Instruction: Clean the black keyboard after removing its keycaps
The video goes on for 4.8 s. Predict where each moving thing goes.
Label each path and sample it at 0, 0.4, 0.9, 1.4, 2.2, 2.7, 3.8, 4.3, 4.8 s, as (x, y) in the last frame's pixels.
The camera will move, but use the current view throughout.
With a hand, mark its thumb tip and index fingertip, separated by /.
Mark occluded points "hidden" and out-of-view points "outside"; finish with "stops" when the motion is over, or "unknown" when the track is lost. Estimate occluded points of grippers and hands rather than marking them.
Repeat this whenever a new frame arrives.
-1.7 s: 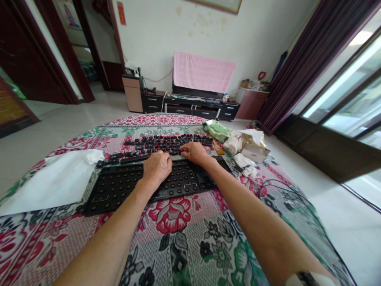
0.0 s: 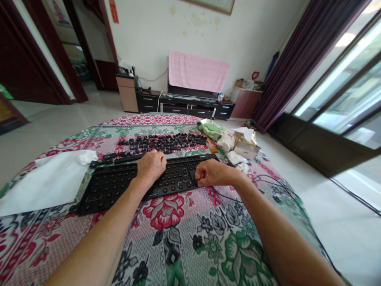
black keycap: hidden hidden hidden hidden (173, 153) (169, 153) (179, 157) (188, 180) (187, 182)
left hand: (163, 157)/(162, 161) (163, 157)/(162, 161) (164, 157)/(162, 162) (164, 157)/(162, 162) (148, 160)/(149, 163) stops
right hand: (202, 183)/(198, 182) (202, 183)/(197, 182) (201, 183)/(198, 184) (200, 184)/(198, 184) (174, 151)/(171, 150) (171, 153)/(169, 152) (181, 158)/(179, 156) (194, 184)/(189, 181) (192, 185)/(188, 182)

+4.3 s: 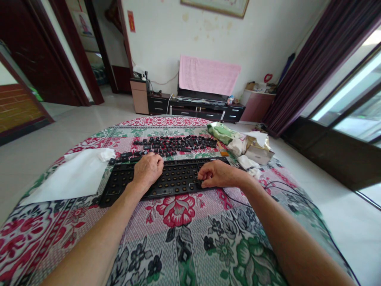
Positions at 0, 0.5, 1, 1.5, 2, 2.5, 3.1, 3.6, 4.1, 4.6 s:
black keycap: (199, 182) (198, 184) (206, 175) (204, 179) (199, 182) (198, 186) stops
right hand: (205, 186)/(201, 183) (204, 187)/(199, 184) (210, 179)/(206, 177) (210, 181)/(204, 179) (206, 184)/(200, 182) (205, 187)/(198, 186) (203, 187)/(198, 187) (193, 171)/(191, 176) (177, 153)/(173, 150) (182, 157)/(179, 156)

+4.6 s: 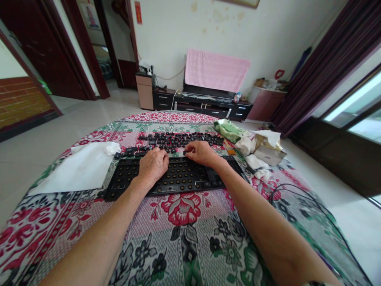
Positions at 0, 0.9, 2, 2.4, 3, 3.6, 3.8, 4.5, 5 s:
black keycap: (185, 153) (197, 184) stops
right hand: (187, 154)/(185, 152) (202, 186)/(198, 185) (201, 184)/(205, 188) (201, 184)/(203, 187) (201, 183)/(201, 186) (199, 167)/(195, 166) (201, 157)/(196, 158) (199, 154)/(195, 156) (192, 152)/(187, 152)

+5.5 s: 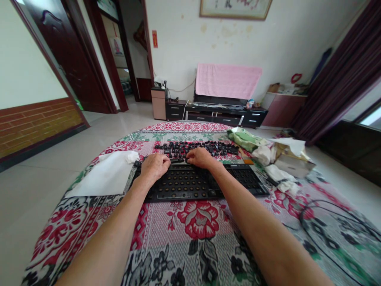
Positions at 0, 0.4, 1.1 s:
black keycap: (187, 160) (188, 159) (201, 187)
left hand: (169, 161)/(169, 163) (172, 163)/(171, 165) (177, 164)/(175, 166)
right hand: (190, 160)/(186, 159) (190, 160)/(189, 161) (207, 189)/(203, 188)

